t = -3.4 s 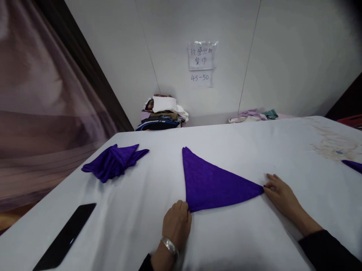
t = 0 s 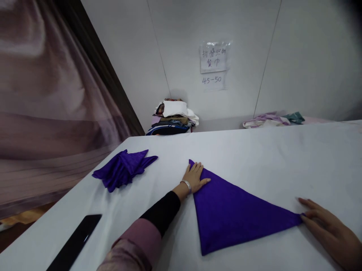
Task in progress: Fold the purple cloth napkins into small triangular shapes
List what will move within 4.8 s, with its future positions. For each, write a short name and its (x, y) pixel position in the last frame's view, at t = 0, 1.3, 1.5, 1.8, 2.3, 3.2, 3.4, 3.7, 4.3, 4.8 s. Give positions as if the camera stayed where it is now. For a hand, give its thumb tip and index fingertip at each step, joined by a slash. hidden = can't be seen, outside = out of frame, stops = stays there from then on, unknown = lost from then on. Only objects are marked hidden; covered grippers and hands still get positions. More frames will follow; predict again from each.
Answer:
purple cloth napkin: (233, 213) (228, 206) (228, 207) (228, 202) (230, 208) (226, 205) (225, 204) (224, 204) (223, 201) (231, 216)
left hand: (210, 179)/(204, 166) (205, 174)/(196, 165) (214, 193)/(206, 177) (231, 250)/(230, 224) (211, 240)/(218, 231) outside/(292, 232) outside/(291, 231) outside/(290, 230) unknown
right hand: (303, 218)/(303, 217) (302, 215)/(303, 217) (302, 214)/(303, 218) (302, 214)/(301, 215) (305, 215)/(297, 214) (308, 216)/(301, 215) (301, 212)/(298, 214) (291, 212)/(292, 209) (311, 211)/(305, 205) (271, 248)/(259, 209)

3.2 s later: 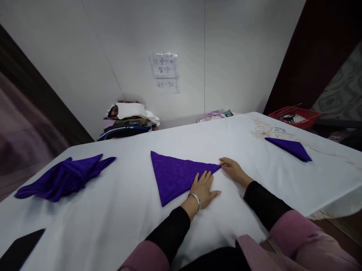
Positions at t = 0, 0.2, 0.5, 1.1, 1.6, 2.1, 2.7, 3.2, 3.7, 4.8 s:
right hand: (223, 166)/(220, 167) (220, 165)/(219, 167) (216, 167)/(217, 165) (224, 162)/(223, 161) (201, 185)/(198, 169) (213, 178)/(214, 166) stops

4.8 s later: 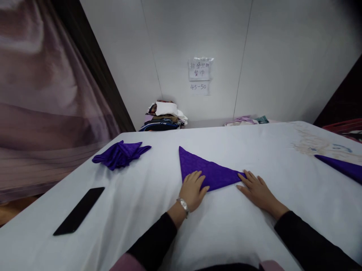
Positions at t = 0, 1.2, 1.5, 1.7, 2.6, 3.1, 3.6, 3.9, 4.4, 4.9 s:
left hand: (208, 188)/(207, 178) (223, 198)/(222, 181) (225, 198)/(221, 181) unknown
right hand: (238, 187)/(238, 174) (211, 191)/(211, 172) (218, 187)/(219, 172) (227, 183)/(229, 169) (202, 178)/(199, 166) (217, 172)/(215, 161) (211, 175)/(209, 168) (218, 174)/(219, 164) (236, 167)/(236, 159) (212, 172)/(213, 161)

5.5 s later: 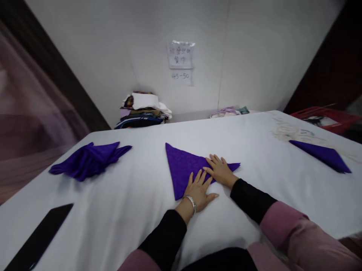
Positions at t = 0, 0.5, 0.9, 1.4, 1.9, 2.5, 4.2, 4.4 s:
left hand: (218, 194)/(212, 176) (209, 203)/(198, 182) (196, 200)/(184, 183) (193, 178)/(181, 167) (184, 166)/(174, 158) (179, 153)/(169, 149) (164, 139)/(161, 138) (163, 141)/(163, 139)
right hand: (205, 169)/(206, 158) (206, 171)/(205, 162) (207, 171)/(203, 165) (207, 172)/(202, 167) (206, 172)/(203, 165) (205, 172)/(204, 160) stops

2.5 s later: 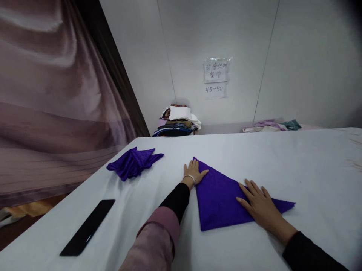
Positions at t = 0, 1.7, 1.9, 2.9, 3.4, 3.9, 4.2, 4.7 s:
left hand: (208, 169)/(198, 161) (193, 150)/(191, 148) (193, 152)/(193, 151) (222, 201)/(210, 182) (208, 169)/(199, 160) (203, 158)/(195, 154) (200, 154)/(192, 151) (195, 150)/(190, 147)

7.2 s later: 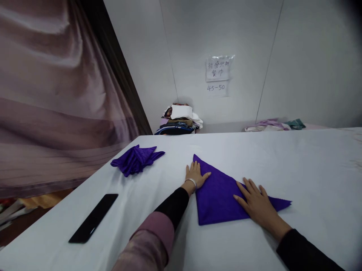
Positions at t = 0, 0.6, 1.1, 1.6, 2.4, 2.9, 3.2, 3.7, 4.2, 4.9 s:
right hand: (236, 197)/(236, 183) (235, 198)/(236, 182) (236, 200)/(236, 183) (235, 198)/(236, 183) (238, 197)/(238, 182) (237, 196)/(237, 183) (236, 196)/(237, 181) (212, 195)/(215, 178) (198, 200)/(202, 183) unknown

